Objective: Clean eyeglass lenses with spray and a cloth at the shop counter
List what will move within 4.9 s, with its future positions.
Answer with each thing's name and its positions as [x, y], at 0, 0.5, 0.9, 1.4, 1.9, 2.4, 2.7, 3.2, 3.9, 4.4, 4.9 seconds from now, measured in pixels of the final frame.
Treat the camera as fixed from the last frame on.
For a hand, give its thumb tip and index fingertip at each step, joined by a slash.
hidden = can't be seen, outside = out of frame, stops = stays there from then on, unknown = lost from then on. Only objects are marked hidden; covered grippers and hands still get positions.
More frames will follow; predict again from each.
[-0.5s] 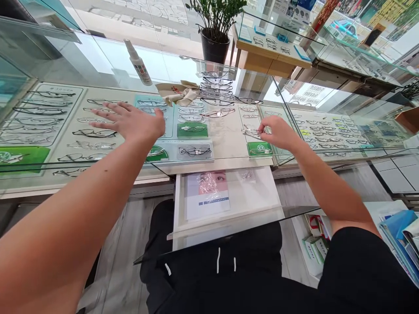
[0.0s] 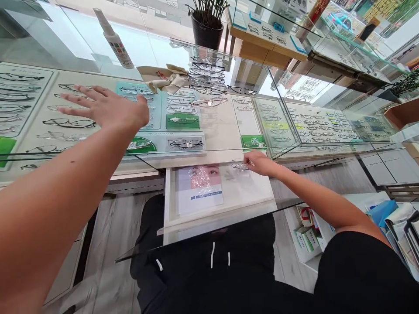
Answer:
thin pinkish metal eyeglasses bunch: [242, 167] [247, 128] stops
right hand: [249, 165]/[246, 166] [254, 129]/[247, 127] [252, 130]/[246, 126] [251, 129]/[247, 122] [252, 131]/[252, 132] [253, 129]/[251, 132] [253, 127]/[251, 129] [252, 126]/[252, 121] [245, 123]/[250, 120] [246, 122]/[251, 119] [251, 126]/[249, 128]

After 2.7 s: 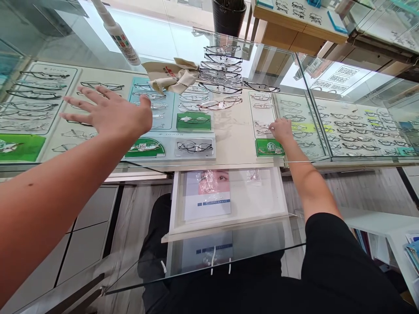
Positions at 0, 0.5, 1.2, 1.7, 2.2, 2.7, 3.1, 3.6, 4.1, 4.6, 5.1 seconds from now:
right hand: [271, 129]/[268, 131] [270, 128]/[271, 122] [262, 124]/[269, 120] [264, 122]/[270, 119] [269, 127]/[266, 128] [266, 126]/[263, 126] [266, 127]/[262, 124] [269, 130]/[265, 130] [269, 129]/[267, 130] [270, 130]/[268, 132] [267, 129]/[264, 126]

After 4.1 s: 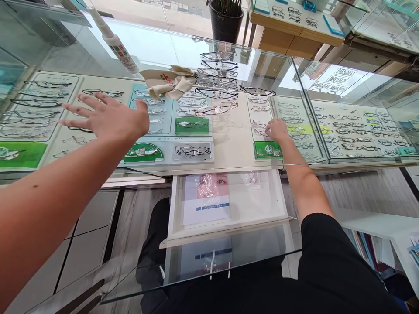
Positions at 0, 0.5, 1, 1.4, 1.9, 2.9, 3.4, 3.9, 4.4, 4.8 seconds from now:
black-framed eyeglasses: [257, 91] [257, 91] [257, 91] [257, 91] [257, 91] [257, 90] [252, 125] [255, 150] [265, 130] [263, 124]
right hand: [267, 132]/[265, 133] [268, 132]/[266, 134] [265, 131]/[262, 128] [267, 131]/[264, 128] [258, 126]/[252, 124] [257, 99]/[258, 99] [256, 142]/[248, 132] [252, 170]/[253, 154] [258, 128]/[266, 118] [259, 125]/[260, 119]

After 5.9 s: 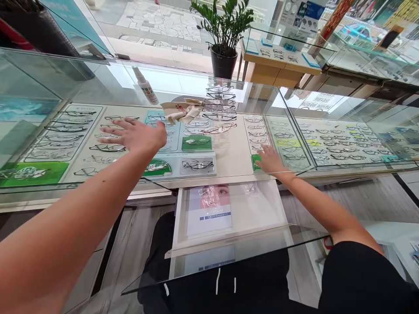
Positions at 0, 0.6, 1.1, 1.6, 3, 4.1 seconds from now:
dark thin-rimmed eyeglasses bunch: [221, 91] [221, 91] [221, 91] [221, 91] [219, 93] [253, 132]
left hand: [161, 120]/[123, 118] [168, 124]/[136, 123] [158, 142]/[142, 130] [156, 139]/[138, 130] [217, 96]/[216, 93] [246, 132]/[241, 136]
right hand: [257, 160]/[258, 153] [293, 203]/[289, 196] [278, 159]/[281, 146] [261, 136]/[272, 126] [262, 109]/[265, 107] [262, 110]/[265, 107]

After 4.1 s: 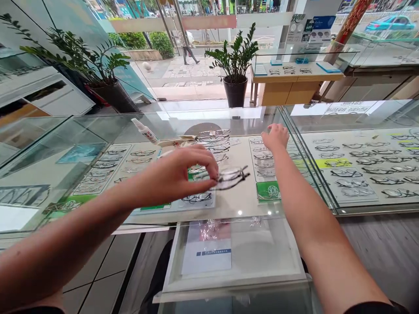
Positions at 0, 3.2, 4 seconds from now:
dark thin-rimmed eyeglasses bunch: [229, 178] [236, 154] [235, 154]
left hand: [217, 181]/[213, 185] [240, 169]/[244, 166] [217, 170]/[220, 174]

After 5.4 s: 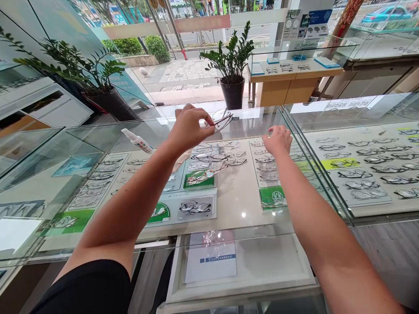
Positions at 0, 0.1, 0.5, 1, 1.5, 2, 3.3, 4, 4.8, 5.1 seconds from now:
dark and silver wire eyeglasses bunch: [219, 121] [228, 116] outside [253, 233] [243, 172] [241, 172] [240, 177] stops
left hand: [215, 129]/[213, 131] [221, 130]/[219, 133] outside [245, 232]/[244, 234] [239, 174]/[239, 177] [237, 174]/[238, 176] [237, 173]/[237, 174] [235, 181]/[236, 185] [242, 287]/[242, 312] [207, 170]/[209, 169]

